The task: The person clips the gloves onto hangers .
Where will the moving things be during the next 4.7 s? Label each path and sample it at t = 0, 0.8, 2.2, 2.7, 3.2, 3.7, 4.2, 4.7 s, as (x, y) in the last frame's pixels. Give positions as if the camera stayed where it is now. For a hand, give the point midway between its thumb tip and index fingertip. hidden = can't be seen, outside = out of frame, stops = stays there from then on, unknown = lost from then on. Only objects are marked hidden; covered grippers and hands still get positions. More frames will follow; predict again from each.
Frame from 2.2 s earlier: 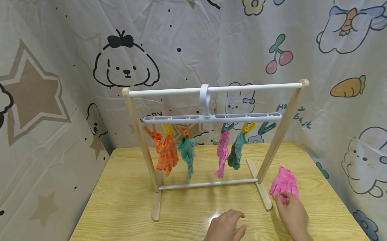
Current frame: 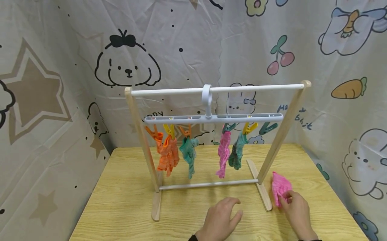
pink glove: (281, 186) (277, 182) (279, 180) (274, 176) (268, 175) (266, 172) (266, 171) (269, 174)
left hand: (236, 203) (236, 200) (243, 188) (253, 180) (257, 169) (256, 158) (256, 146) (259, 139)
right hand: (274, 195) (269, 191) (270, 187) (269, 185) (261, 183) (259, 180) stops

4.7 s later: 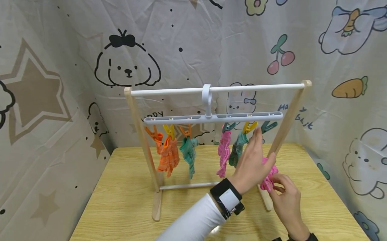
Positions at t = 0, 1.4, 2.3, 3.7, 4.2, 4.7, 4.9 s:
white clip hanger with colorful pegs: (209, 118) (206, 118) (204, 119) (198, 118) stops
left hand: (259, 138) (262, 137) (260, 143) (253, 141) stops
right hand: (260, 178) (263, 177) (264, 180) (269, 185) (266, 184) (262, 174) (261, 170)

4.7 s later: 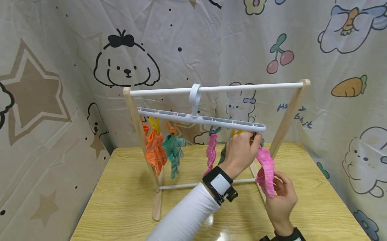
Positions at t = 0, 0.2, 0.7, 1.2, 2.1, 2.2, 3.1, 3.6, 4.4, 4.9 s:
left hand: (250, 140) (250, 140) (249, 139) (249, 138) (252, 139) (253, 138) (254, 138) (252, 140) (251, 150) (249, 155)
right hand: (262, 173) (261, 170) (263, 173) (269, 171) (262, 167) (262, 167) (260, 168) (258, 170) (255, 171) (252, 173)

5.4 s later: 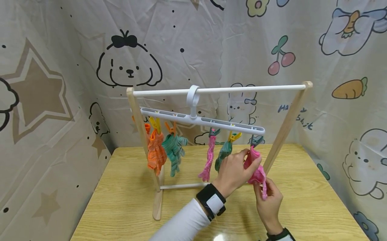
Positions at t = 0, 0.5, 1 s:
pink glove: (256, 170) (252, 167) (250, 164)
left hand: (249, 158) (247, 164) (244, 169)

